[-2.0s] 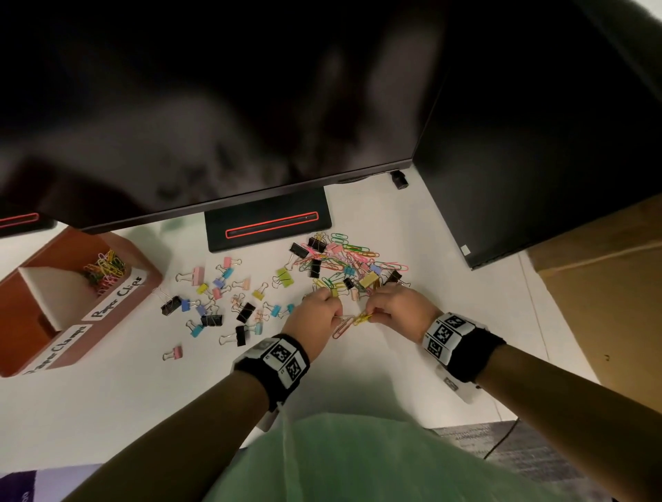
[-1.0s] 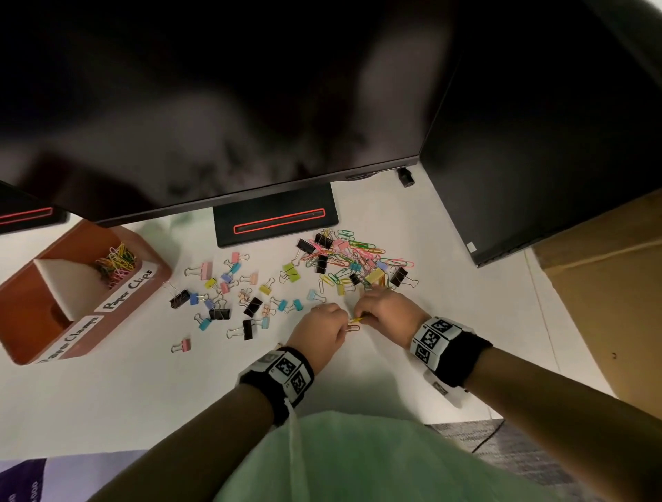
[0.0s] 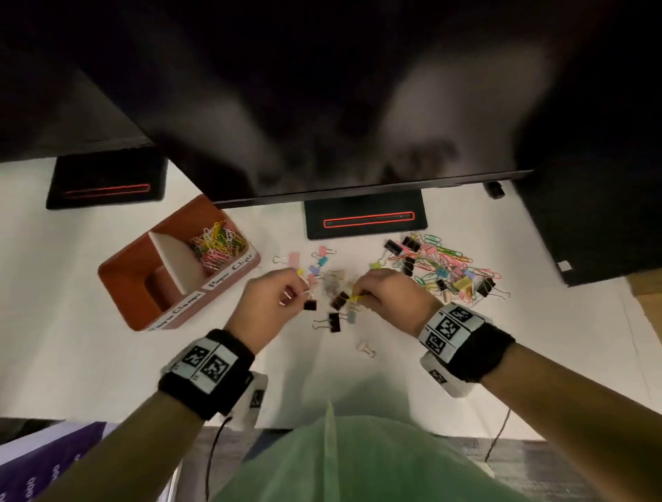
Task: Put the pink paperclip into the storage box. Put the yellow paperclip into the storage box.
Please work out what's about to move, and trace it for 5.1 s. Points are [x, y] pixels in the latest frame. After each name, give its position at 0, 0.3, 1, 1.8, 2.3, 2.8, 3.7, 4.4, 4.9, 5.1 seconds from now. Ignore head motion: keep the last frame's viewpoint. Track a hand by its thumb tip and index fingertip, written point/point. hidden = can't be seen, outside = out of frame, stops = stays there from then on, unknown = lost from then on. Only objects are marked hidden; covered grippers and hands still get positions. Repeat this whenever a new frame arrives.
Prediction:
pink paperclip: [293, 296] [194, 253] hidden hidden hidden hidden hidden hidden hidden hidden
yellow paperclip: [355, 298] [207, 244] hidden hidden hidden hidden hidden hidden hidden hidden
black binder clip: [393, 247] [393, 247] [393, 247] [393, 247] [376, 251] [350, 251] stops
pink paperclip: hidden hidden hidden hidden hidden hidden [391, 282] [219, 233] hidden hidden
green paperclips: hidden hidden hidden hidden hidden [414, 272] hidden [316, 230] [203, 233] hidden
left hand: [303, 299]/[302, 301] [200, 260]/[196, 257] [382, 269]/[392, 252] [394, 276]/[395, 260] [382, 251]/[385, 245] [396, 278]/[401, 265] [394, 279]/[391, 282] [229, 237]/[231, 237] [189, 234]/[199, 222] [281, 258]/[290, 251]
right hand: [358, 297]/[351, 291] [214, 249]/[206, 234] [430, 254]/[429, 239] [424, 264]/[415, 243] [423, 266]/[414, 260] [404, 275]/[402, 254] [429, 277]/[420, 277] [304, 233]/[295, 230] [212, 237]/[206, 231] [335, 243]/[325, 238]

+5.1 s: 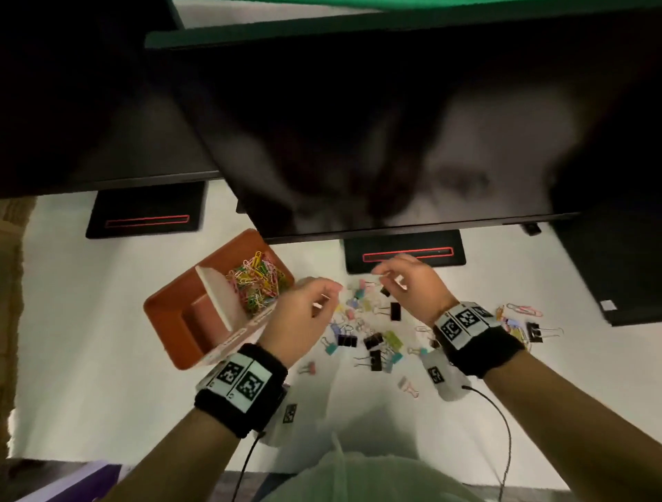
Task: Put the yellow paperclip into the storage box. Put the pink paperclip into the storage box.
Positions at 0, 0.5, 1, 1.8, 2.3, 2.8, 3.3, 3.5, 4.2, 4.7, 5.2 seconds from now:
yellow paperclip: hidden hidden hidden hidden hidden [450, 333] [454, 330] [456, 330] [398, 297] hidden hidden
pink paperclip: hidden hidden hidden hidden hidden [464, 337] [497, 328] [496, 323] [438, 293] [252, 266] hidden
left hand: [336, 297]/[344, 289] [429, 324]/[435, 312] [426, 321]/[428, 322] [416, 318]/[417, 309] [448, 331]/[446, 327] [445, 330]/[440, 331] [454, 328]/[455, 325] [452, 325]/[450, 324] [388, 301]/[390, 300] [250, 290]/[252, 289] [363, 311]/[372, 296]
right hand: [383, 281]/[372, 275] [441, 294]/[433, 289] [470, 312]/[461, 315] [472, 347]/[462, 332] [469, 341]/[463, 339] [475, 342]/[467, 337] [498, 330]/[490, 327] [499, 326]/[491, 323] [438, 297]/[433, 293] [253, 278]/[247, 263] [418, 287]/[409, 280]

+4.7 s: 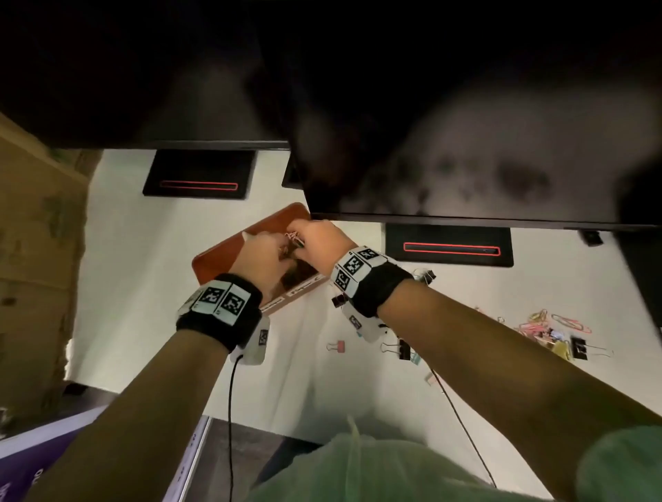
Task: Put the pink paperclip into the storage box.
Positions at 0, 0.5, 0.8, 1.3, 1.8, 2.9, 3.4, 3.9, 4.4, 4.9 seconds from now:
pink and yellow paperclips: [487, 359] [487, 359] [487, 359] [487, 359] [491, 353] [481, 336] [421, 284] [279, 249] hidden hidden
pink paperclip: hidden hidden hidden hidden [544, 324] [523, 329] [512, 319] [298, 242] hidden hidden
left hand: [291, 262]/[292, 261] [403, 296]/[413, 284] [488, 362]/[492, 341] [507, 351]/[508, 331] [493, 356]/[494, 346] [484, 330]/[481, 328] [417, 289]/[420, 284] [280, 254]/[278, 251] [344, 284]/[350, 272] [483, 346]/[471, 334]
right hand: [295, 250]/[291, 235] [461, 281]/[452, 273] [529, 345]/[515, 334] [578, 327]/[569, 307] [556, 338]/[541, 319] [531, 328]/[520, 326] [513, 317]/[504, 316] [301, 247]/[296, 241] [402, 293]/[396, 280] [574, 434]/[560, 410]

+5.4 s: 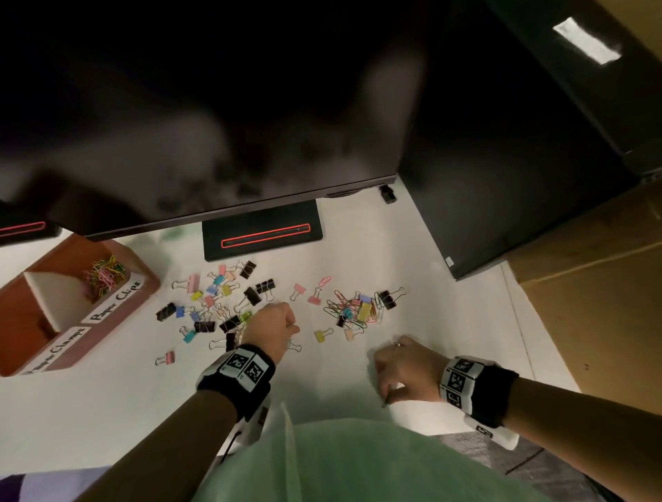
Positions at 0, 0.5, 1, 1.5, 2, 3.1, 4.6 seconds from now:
green paperclip: [385, 402] [380, 302] [375, 303] hidden hidden hidden hidden
bunch of colored paperclips: hidden hidden hidden [360, 296] [361, 295] [73, 266] hidden
large yellow binder clip: [364, 312] [364, 312] [364, 312] [364, 312] [364, 312] hidden [315, 290]
left hand: [296, 325]/[291, 323] [287, 323]/[285, 327] [339, 308]/[345, 288] [332, 304]/[330, 299] [323, 308]/[323, 306] [67, 277]/[78, 272] [317, 300]/[315, 282]
right hand: [385, 402]/[382, 396] [385, 315]/[371, 287] [378, 312]/[371, 292] [373, 313]/[361, 302] [365, 297]/[358, 290] [74, 278]/[77, 268] [371, 312]/[369, 310]

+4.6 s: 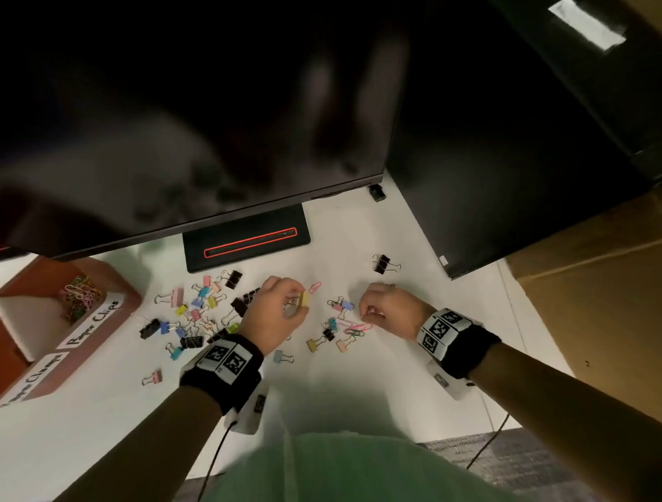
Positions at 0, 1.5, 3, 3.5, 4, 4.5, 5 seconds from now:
large yellow binder clip: [304, 299] [281, 297] stops
teal binder clip: [332, 324] [292, 318] stops
pink paperclip: [314, 287] [314, 287] hidden [301, 289] [314, 287] hidden hidden
pink paperclip: [360, 327] [357, 319] [367, 302] [365, 302] [359, 299] [352, 302] [230, 357]
left hand: [307, 309]/[304, 290] [295, 330]/[299, 312] [353, 310]/[350, 308] [299, 289]/[300, 285] [315, 279]/[314, 281] [197, 308]/[198, 309] [214, 390]/[225, 349]
right hand: [364, 318]/[362, 315] [352, 321]/[333, 301] [376, 311]/[369, 299] [373, 304]/[372, 303] [368, 301]/[369, 300] [357, 309]/[355, 320] [235, 362]/[236, 360]

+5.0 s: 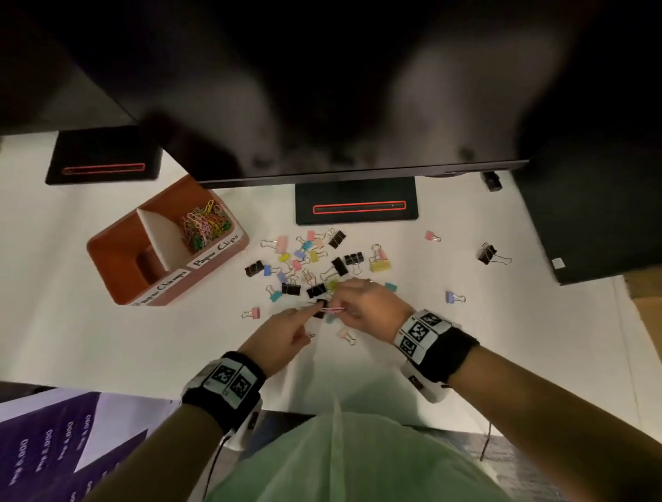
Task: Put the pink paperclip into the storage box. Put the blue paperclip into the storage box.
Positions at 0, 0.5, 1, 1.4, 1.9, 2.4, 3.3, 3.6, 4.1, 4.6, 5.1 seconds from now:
pink paperclip: [332, 309] [349, 278] [336, 266] [218, 213] hidden hidden hidden hidden hidden hidden hidden
black binder clip: [254, 268] [254, 268] [254, 268] [254, 268] [254, 268] [214, 265] [132, 260] [135, 257] [140, 252] stops
large pink binder clip: [281, 244] [281, 244] [281, 244] [281, 244] [281, 244] [292, 257] [158, 266] [149, 274] stops
small blue binder clip: [268, 270] [268, 270] [268, 270] [268, 270] [268, 270] [268, 270] [268, 270] [268, 270] [268, 270] [248, 293] [182, 275]
small yellow binder clip: [286, 257] [286, 257] [286, 257] [286, 257] [286, 257] [286, 257] [286, 257] [286, 257] [286, 257] [285, 281] [231, 266]
left hand: [311, 336]/[326, 301] [268, 310]/[271, 268] [260, 299]/[274, 287] [170, 225]/[167, 211] [240, 301]/[244, 274] [240, 286]/[256, 279] [96, 255]/[105, 241] [75, 265]/[87, 245] [262, 323]/[265, 276] [243, 297]/[250, 291] [179, 280]/[181, 272]
right hand: [339, 314]/[338, 313] [347, 282]/[347, 281] [334, 268]/[333, 264] [225, 218]/[223, 214] [270, 236]/[269, 219] [280, 265]/[276, 256] [129, 274]/[120, 273] [160, 252]/[152, 248] [271, 301]/[270, 259] [275, 287]/[274, 285] [219, 274]/[214, 270]

